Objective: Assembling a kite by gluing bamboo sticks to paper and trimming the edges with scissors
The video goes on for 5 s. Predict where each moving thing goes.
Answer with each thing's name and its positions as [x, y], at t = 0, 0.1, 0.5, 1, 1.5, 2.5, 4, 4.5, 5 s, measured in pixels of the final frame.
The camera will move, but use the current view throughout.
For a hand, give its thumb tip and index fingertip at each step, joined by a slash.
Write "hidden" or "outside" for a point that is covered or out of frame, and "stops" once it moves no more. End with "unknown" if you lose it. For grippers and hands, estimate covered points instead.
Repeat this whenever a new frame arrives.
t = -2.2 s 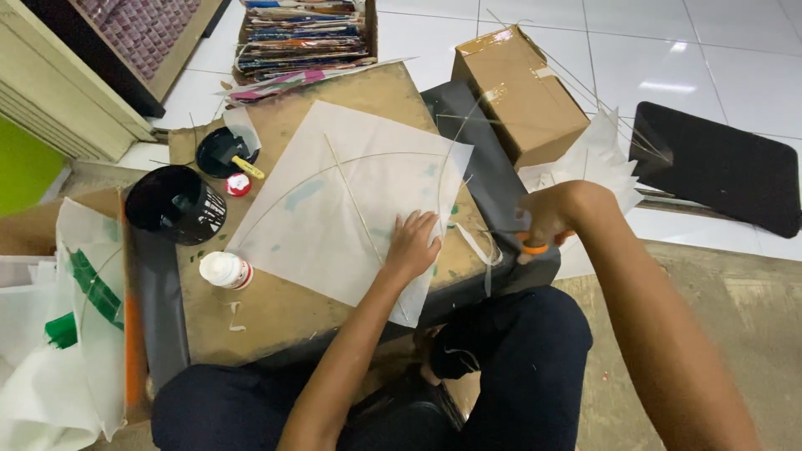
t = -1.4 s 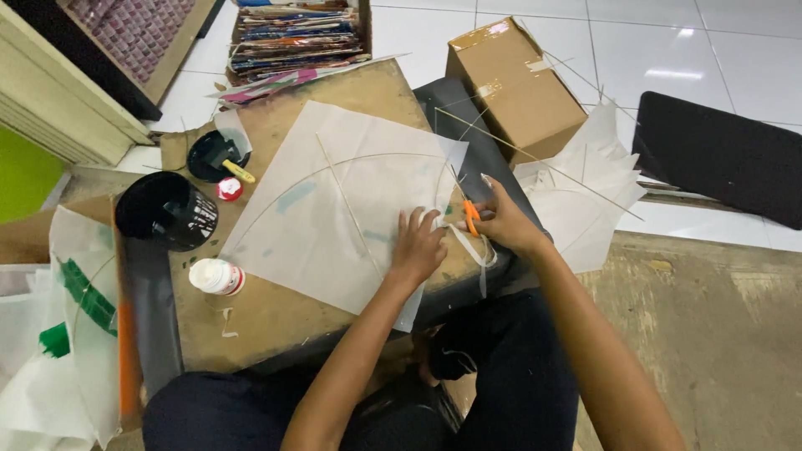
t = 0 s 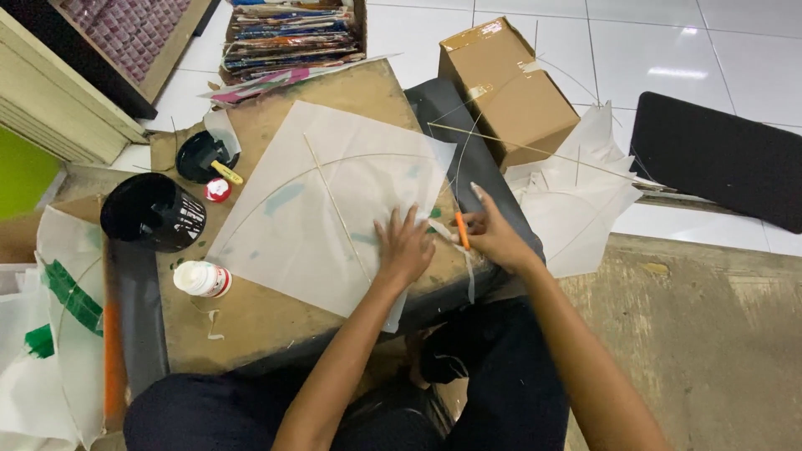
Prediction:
orange-handled scissors: [460, 222] [453, 225] [478, 204] [422, 214] [416, 204] [399, 204] [362, 205] [359, 198] [372, 194]
white paper kite with bamboo sticks: [336, 204] [337, 205] [337, 208] [336, 223] [339, 228] [361, 218] [348, 221] [339, 220] [337, 219]
bare bamboo kite frame: [514, 144] [510, 144] [534, 127] [539, 74] stops
left hand: [433, 245]/[429, 225] [432, 247]/[429, 225] [423, 252]/[430, 231] [417, 276]/[425, 252] [372, 251]/[354, 229] [362, 236]/[354, 236] [344, 224]/[339, 210] [375, 222]/[356, 197] [342, 219]/[333, 204]
right hand: [449, 242]/[474, 184] [443, 243]/[469, 188] [456, 208]/[513, 165] [424, 238]/[441, 184] [411, 223]/[440, 178] [390, 226]/[424, 178] [359, 230]/[381, 173] [360, 227]/[378, 169] [367, 218]/[368, 180]

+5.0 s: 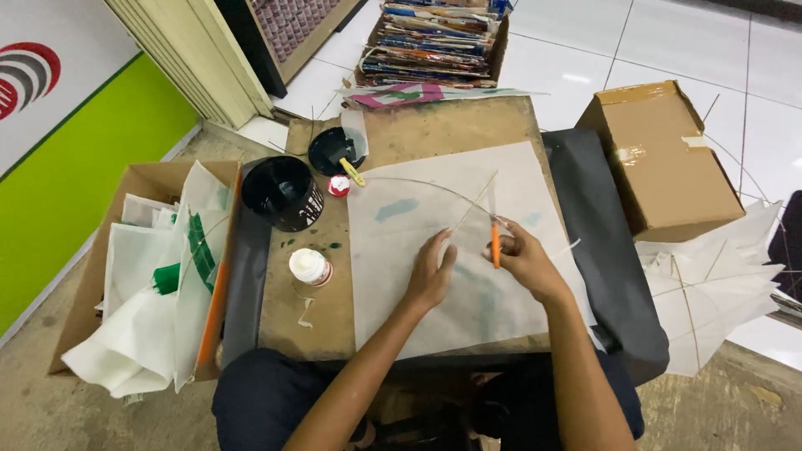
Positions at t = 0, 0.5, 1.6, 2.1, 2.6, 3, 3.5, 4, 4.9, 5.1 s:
orange-handled scissors: [495, 233] [533, 232] [471, 270] [485, 256] [526, 255] [552, 278] [540, 276] [541, 270] [572, 293] [568, 298]
left hand: [462, 250]/[451, 231] [454, 273]/[441, 237] [354, 244]/[342, 226] [392, 255]/[382, 237] [447, 285]/[430, 245] [433, 270]/[419, 234] [472, 303]/[467, 260] [445, 292]/[445, 242] [475, 293]/[465, 258] [503, 320]/[503, 277]
right hand: [484, 255]/[493, 217] [523, 238]/[515, 223] [450, 288]/[462, 242] [467, 261]/[470, 238] [514, 254]/[506, 266] [543, 275]/[528, 284] [536, 274]/[518, 278] [540, 270]/[521, 270] [571, 282]/[550, 317] [566, 288]/[545, 320]

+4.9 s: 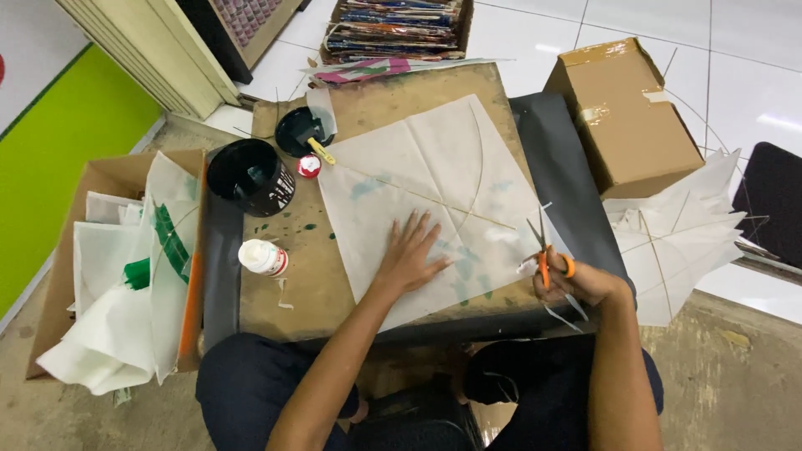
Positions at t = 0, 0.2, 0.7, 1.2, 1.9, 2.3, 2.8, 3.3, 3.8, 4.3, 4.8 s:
orange-handled scissors: [546, 253] [543, 260] [532, 251] [537, 249] [558, 251] [552, 252] [536, 252] [533, 242] [530, 240] [502, 240] [523, 243]
white paper kite with bamboo sticks: [431, 210] [434, 212] [431, 210] [432, 213] [445, 220] [443, 219] [447, 211] [451, 219] [445, 211] [415, 205] [423, 205]
left hand: [452, 261]/[442, 228] [482, 285]/[480, 244] [496, 285]/[487, 244] [489, 277]/[481, 242] [498, 289]/[487, 248] [493, 280]/[488, 240] [478, 266]/[475, 233] [464, 271]/[454, 240] [450, 266]/[439, 236] [451, 267]/[446, 236] [468, 272]/[463, 236]
right hand: [545, 242]/[527, 279] [540, 249]/[523, 283] [530, 241]/[519, 273] [538, 239]/[514, 266] [559, 247]/[530, 265] [554, 245]/[526, 262] [539, 248]/[510, 261] [539, 237]/[503, 242] [534, 234]/[499, 240] [503, 231]/[475, 250] [529, 236]/[496, 245]

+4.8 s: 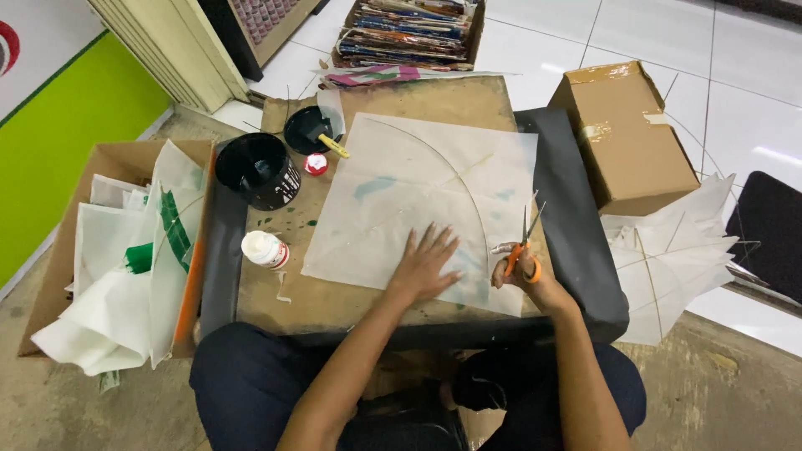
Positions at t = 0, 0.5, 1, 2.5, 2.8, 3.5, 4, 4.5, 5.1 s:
orange-handled scissors: [521, 249] [525, 249] [527, 249] [523, 259] [523, 259] [522, 255] [530, 267] [524, 259] [521, 257]
white paper kite with bamboo sticks: [426, 207] [423, 227] [427, 232] [412, 240] [411, 240] [397, 231] [396, 233] [409, 238] [421, 235]
left hand: [466, 274]/[462, 239] [474, 280]/[462, 244] [478, 286]/[468, 245] [478, 274]/[453, 240] [471, 271]/[456, 232] [458, 243]/[432, 213] [457, 240]/[435, 208] [426, 238]/[410, 213] [444, 235]/[429, 211]
right hand: [527, 243]/[495, 250] [530, 241]/[495, 252] [532, 242]/[497, 250] [527, 251]/[494, 281] [528, 253]/[499, 287] [518, 250]/[493, 268] [525, 258]/[514, 288] [525, 253]/[505, 279] [513, 254]/[502, 282]

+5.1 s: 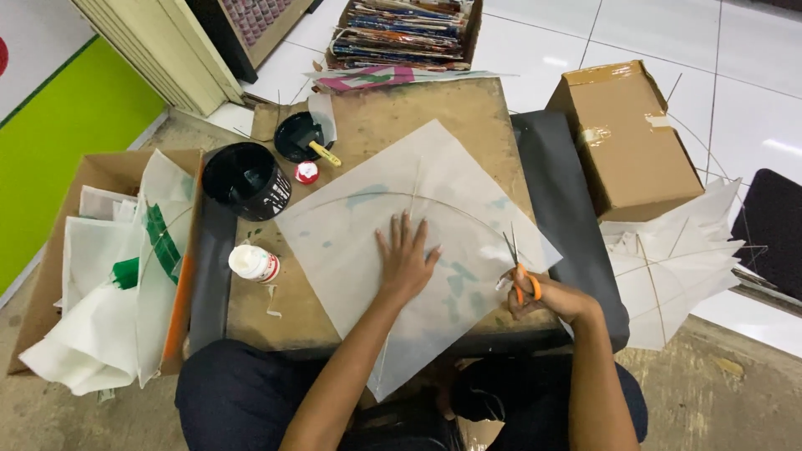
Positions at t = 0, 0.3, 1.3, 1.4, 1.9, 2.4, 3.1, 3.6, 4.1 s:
orange-handled scissors: [519, 271] [513, 271] [514, 279] [518, 280] [502, 282] [504, 287] [510, 276] [511, 277] [510, 288]
white paper kite with bamboo sticks: [416, 248] [423, 245] [415, 238] [414, 239] [412, 253] [410, 250] [392, 223] [404, 210] [404, 193]
left hand: [440, 248]/[424, 222] [449, 246]/[436, 219] [426, 252]/[417, 222] [428, 256]/[418, 225] [435, 273]/[421, 242] [436, 264]/[418, 235] [447, 287]/[439, 252] [460, 292]/[454, 260] [480, 266]/[468, 232]
right hand: [511, 268]/[501, 295] [502, 267]/[491, 292] [506, 274]/[497, 299] [511, 274]/[500, 301] [494, 278]/[483, 290] [499, 281]/[492, 312] [512, 274]/[493, 297] [509, 275]/[491, 299] [512, 287]/[500, 321]

